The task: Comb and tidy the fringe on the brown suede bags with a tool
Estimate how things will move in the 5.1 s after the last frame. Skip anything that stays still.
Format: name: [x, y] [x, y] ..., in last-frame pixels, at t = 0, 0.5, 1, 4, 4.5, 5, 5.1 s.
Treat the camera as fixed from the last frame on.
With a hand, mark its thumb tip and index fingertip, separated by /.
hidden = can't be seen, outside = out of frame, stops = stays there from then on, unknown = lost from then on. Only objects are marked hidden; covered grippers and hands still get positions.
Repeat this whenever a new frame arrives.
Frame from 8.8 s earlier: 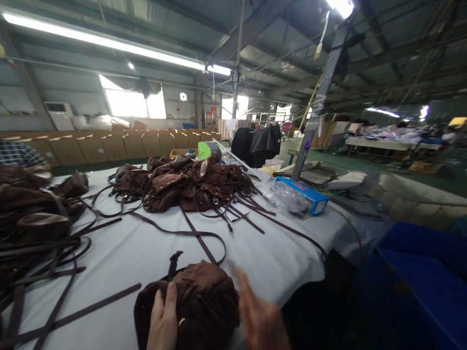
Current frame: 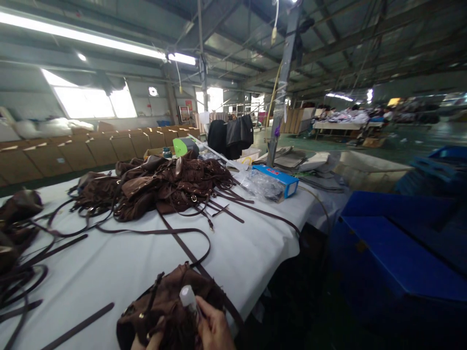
brown suede fringed bag: hidden [177, 303] [177, 310] [95, 299] [119, 306] [142, 313] [139, 312]
small translucent comb tool: [190, 303] [245, 266] [243, 256] hidden hidden [195, 269] [164, 300]
right hand: [188, 311]/[185, 301] [247, 289]/[248, 266] [250, 281]/[243, 261] unknown

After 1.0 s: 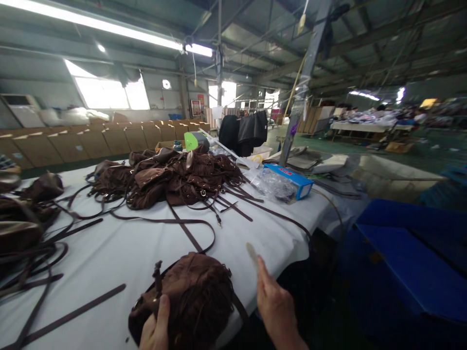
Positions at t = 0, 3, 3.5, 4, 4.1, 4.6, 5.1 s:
brown suede fringed bag: [186, 301] [112, 281] [133, 291] [153, 300] [151, 299] [147, 299] [146, 303]
small translucent comb tool: [253, 256] hidden hidden [204, 264] [175, 290] [222, 237] [206, 251]
left hand: [176, 307]/[174, 300] [68, 291]/[108, 279] outside/[51, 287] [133, 292]/[152, 287] [134, 292]/[156, 293] [116, 292]/[148, 291] [118, 307]/[144, 324]

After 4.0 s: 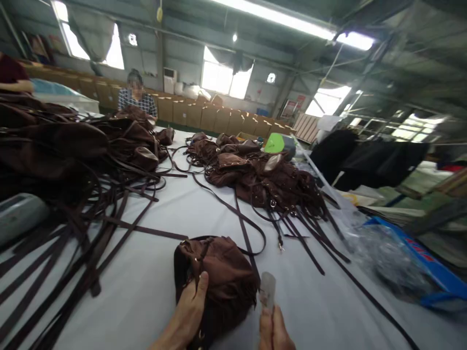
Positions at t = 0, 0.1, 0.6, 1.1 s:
small translucent comb tool: [267, 293] [235, 296] [289, 276] [266, 275]
left hand: [207, 268]/[212, 269] [209, 269]/[215, 279] [200, 260]/[213, 273] [196, 272]/[204, 302]
right hand: [264, 313]/[262, 294] [238, 315]/[239, 292] [293, 292]/[289, 280] [281, 291]/[269, 274]

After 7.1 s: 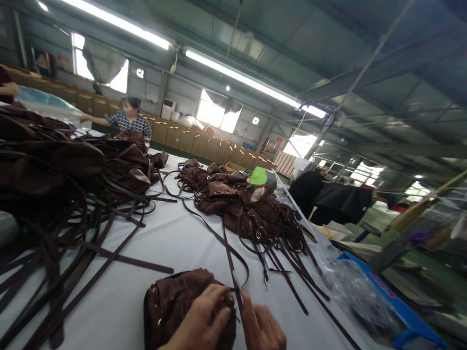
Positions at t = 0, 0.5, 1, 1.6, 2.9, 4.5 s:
brown suede fringed bag: [186, 311] [188, 316] [190, 308] [189, 310] [195, 325] [213, 331]
small translucent comb tool: [240, 297] [217, 317] [224, 286] [247, 285] hidden hidden
left hand: [226, 308]/[232, 296] [198, 301]/[199, 301] [199, 315]/[201, 310] [231, 306]/[237, 298] [234, 315]/[228, 326] [204, 335]/[212, 303]
right hand: [245, 311]/[244, 292] [238, 333]/[226, 315] [245, 301]/[232, 286] [255, 300]/[248, 282] unknown

